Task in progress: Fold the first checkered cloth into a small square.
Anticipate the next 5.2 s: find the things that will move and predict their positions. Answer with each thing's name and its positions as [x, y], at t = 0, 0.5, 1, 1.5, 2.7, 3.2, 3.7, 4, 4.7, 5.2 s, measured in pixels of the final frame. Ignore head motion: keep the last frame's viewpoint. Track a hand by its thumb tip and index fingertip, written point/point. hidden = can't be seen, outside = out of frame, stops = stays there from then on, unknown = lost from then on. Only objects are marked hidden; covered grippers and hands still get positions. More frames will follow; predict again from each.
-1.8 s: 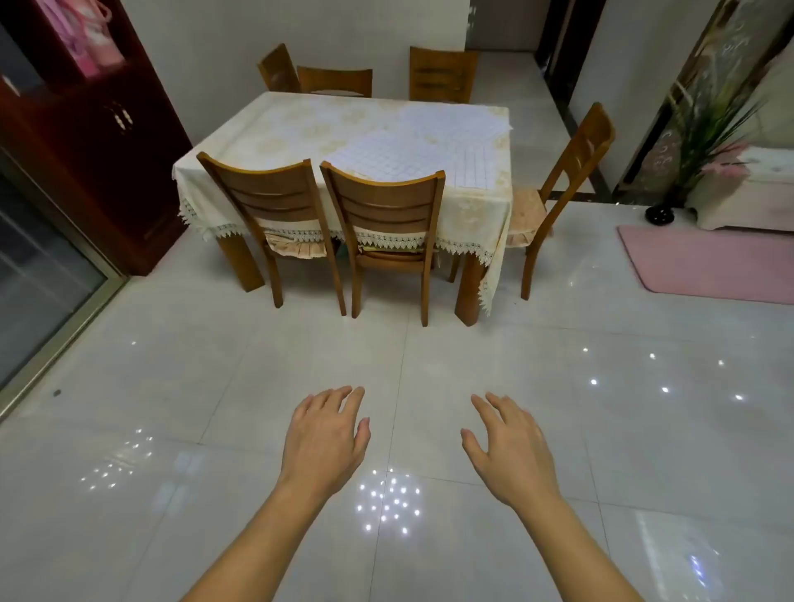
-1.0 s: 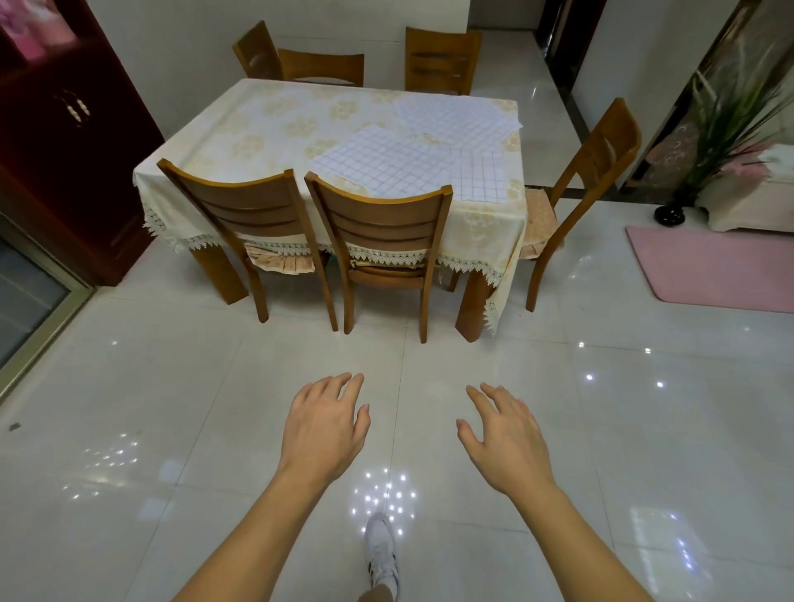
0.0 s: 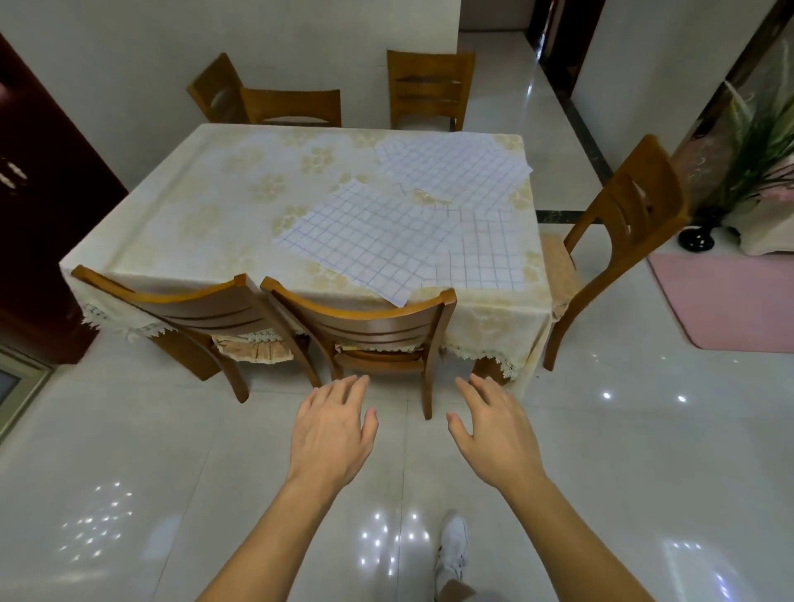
white checkered cloth: [368, 238] [368, 238] [368, 238] [366, 230] [369, 251] [363, 252] [372, 256] [373, 251] [371, 251] [376, 262]
left hand: [369, 411]/[360, 385] [398, 311]/[389, 298] [358, 260]/[353, 256] [325, 237]/[329, 233] [322, 271]/[333, 259] [315, 269]/[330, 265] [291, 289]/[313, 269] [296, 271]/[316, 252] [312, 229]/[322, 224] [321, 222]/[324, 227]
right hand: [452, 413]/[462, 379] [455, 312]/[458, 290] [407, 270]/[416, 253] [375, 244]/[386, 236] [341, 281]/[349, 268] [350, 287]/[353, 263] [406, 300]/[389, 271] [420, 293]/[404, 268] [414, 226]/[405, 223] [410, 212]/[416, 222]

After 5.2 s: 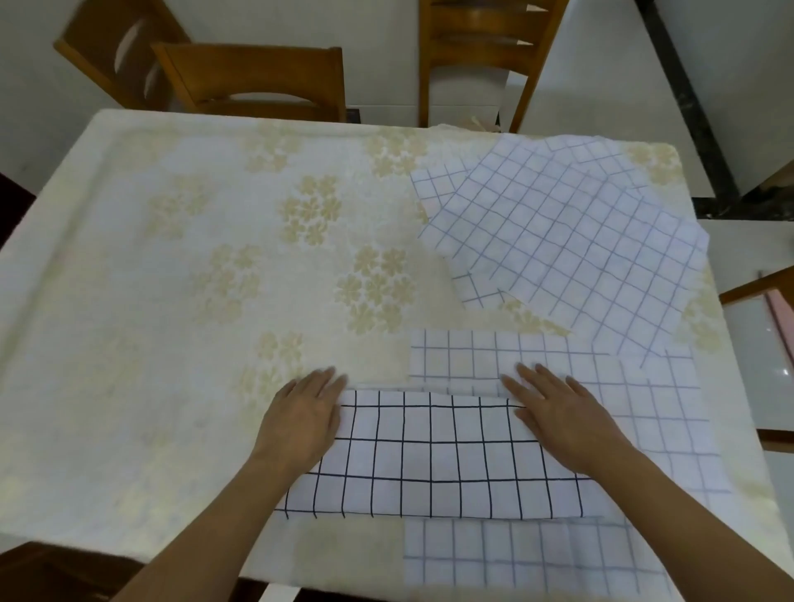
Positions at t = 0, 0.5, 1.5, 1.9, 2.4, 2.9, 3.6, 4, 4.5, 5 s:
white checkered cloth: [434, 452] [430, 450] [424, 443] [425, 441] [425, 441] [425, 442] [429, 438] [455, 451] [454, 446] [449, 442]
left hand: [332, 412]/[335, 395] [361, 449]/[358, 411] [354, 447]/[345, 407] [368, 458]/[361, 414] [358, 459]/[348, 415] [365, 455]/[355, 408] [435, 448]/[444, 406] [546, 415]/[577, 412] [554, 416]/[570, 413] [540, 414]/[567, 417]
right hand: [519, 404]/[513, 384] [501, 440]/[510, 398] [501, 420]/[519, 377] [492, 442]/[511, 392] [510, 451]/[535, 403] [516, 454]/[545, 407] [533, 453]/[562, 410] [575, 470]/[604, 446] [572, 461]/[590, 444] [557, 445]/[576, 432]

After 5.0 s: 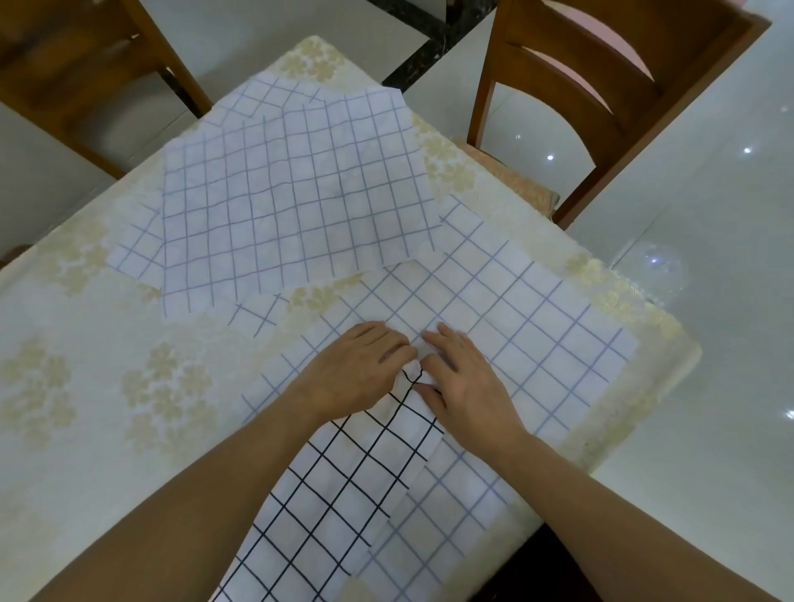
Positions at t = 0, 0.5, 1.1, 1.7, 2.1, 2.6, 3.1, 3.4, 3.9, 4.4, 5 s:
white checkered cloth: [329, 484] [338, 485] [285, 573] outside [237, 598] [233, 601] [238, 592] [242, 586] [241, 592] [242, 593] [229, 600]
left hand: [387, 371]/[407, 352] [393, 359]/[401, 355] [289, 455]/[315, 432] outside/[209, 574] outside outside/[178, 577] outside/[202, 574] outside/[195, 567] outside/[205, 578] outside/[197, 591] outside/[260, 559]
right hand: [421, 382]/[425, 355] [412, 372]/[406, 361] [344, 484]/[332, 445] outside outside outside [243, 567]/[229, 494] [258, 556]/[242, 482] [265, 577]/[249, 493] [275, 581]/[264, 493] [309, 582]/[316, 514]

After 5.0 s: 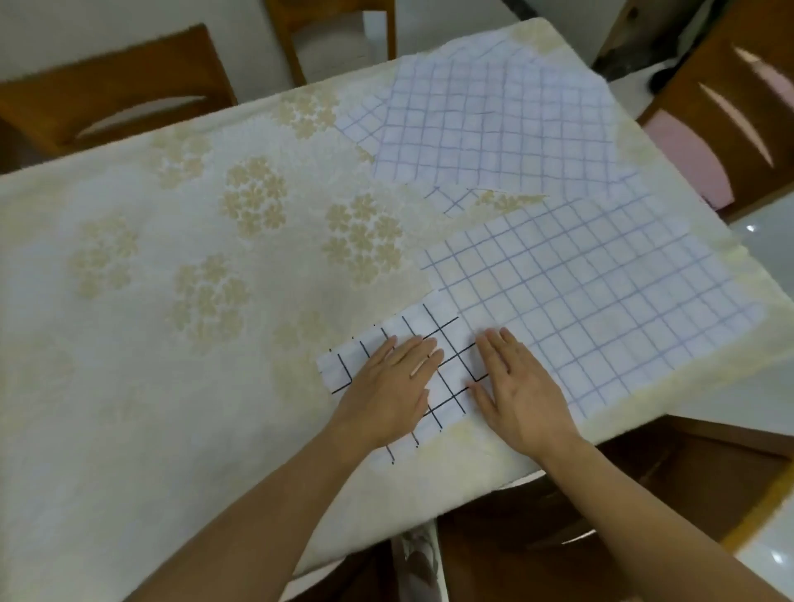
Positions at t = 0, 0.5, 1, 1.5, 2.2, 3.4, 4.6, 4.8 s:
white checkered cloth: [403, 375] [411, 389] [409, 391] [448, 359] [423, 370] [421, 367] [421, 375] [421, 374]
left hand: [424, 390]/[434, 355] [435, 333]/[461, 321] [440, 332]/[448, 333] [449, 307]/[481, 301] [380, 362]/[405, 353] [418, 370]/[427, 329] [374, 344]/[368, 325] [380, 337]/[369, 326]
right hand: [474, 381]/[487, 339] [478, 369]/[488, 347] [473, 360]/[476, 351] [506, 331]/[504, 316] [427, 418]/[426, 371] [410, 399]/[451, 350] [471, 414]/[478, 412] [464, 405]/[470, 425]

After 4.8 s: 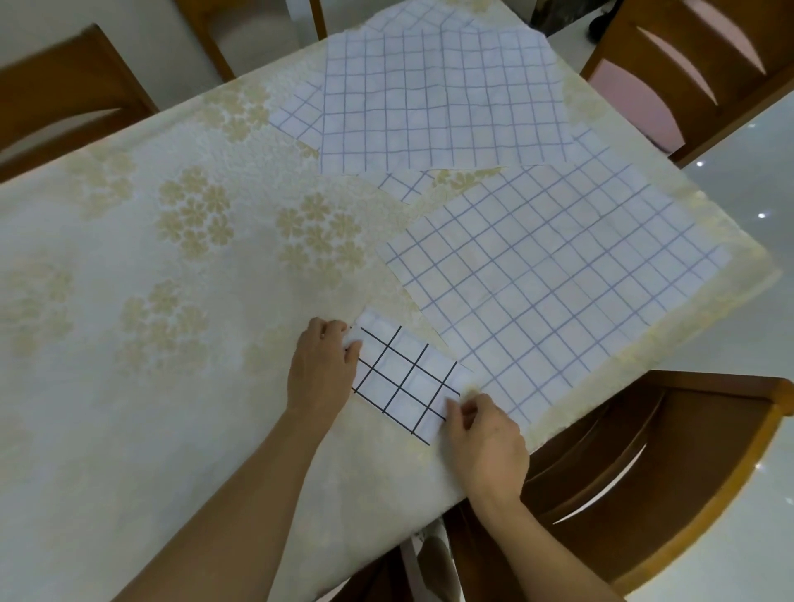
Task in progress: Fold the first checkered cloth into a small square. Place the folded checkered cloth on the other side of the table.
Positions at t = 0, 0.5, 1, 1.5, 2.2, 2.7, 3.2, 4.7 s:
white checkered cloth: [403, 375] [405, 376] [403, 372] [414, 407] [473, 452] outside outside hidden
left hand: [354, 343]/[342, 333] [353, 336]/[344, 339] [341, 357]/[334, 358] [331, 412]/[347, 442] [389, 498]/[425, 531] outside outside unknown
right hand: [451, 400]/[460, 419] [453, 392]/[451, 402] [465, 362]/[470, 376] [481, 348]/[497, 387] [511, 356]/[528, 383] [378, 554]/[404, 574] outside outside

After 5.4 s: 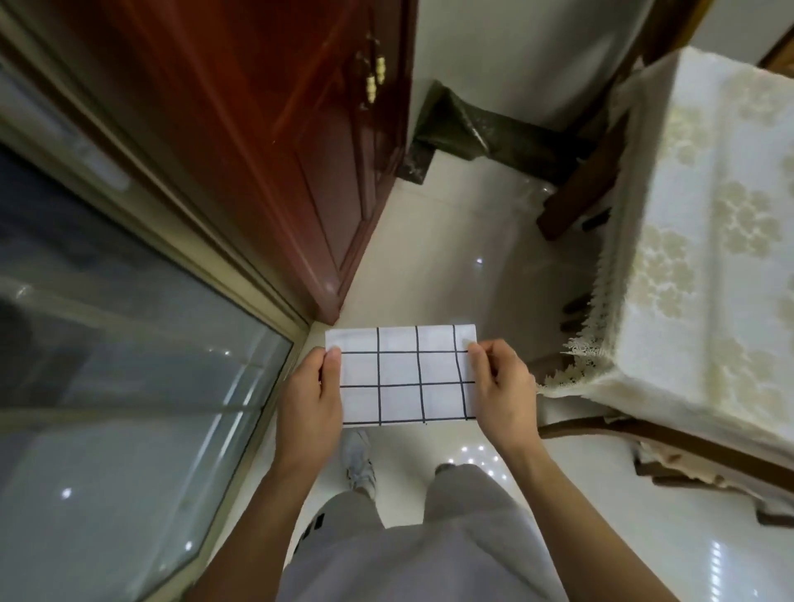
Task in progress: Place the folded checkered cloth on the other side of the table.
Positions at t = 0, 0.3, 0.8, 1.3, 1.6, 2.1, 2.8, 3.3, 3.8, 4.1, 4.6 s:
white checkered cloth: [402, 375] [420, 312] [511, 168] [598, 53] outside outside outside [793, 94] [761, 100] [745, 104] [744, 102]
left hand: [334, 352]/[337, 386] [364, 272]/[352, 305] [465, 135]/[461, 149] [562, 20]/[552, 37] outside outside outside outside/[786, 69] [773, 73]/[769, 74] [756, 79]/[753, 78] [755, 80]/[748, 71]
right hand: [475, 346]/[472, 368] [496, 306]/[487, 325] [572, 170]/[561, 186] [655, 59]/[644, 71] [682, 9]/[668, 18] outside outside outside [768, 131]/[755, 132] [751, 136]/[738, 134] [744, 137]/[736, 132]

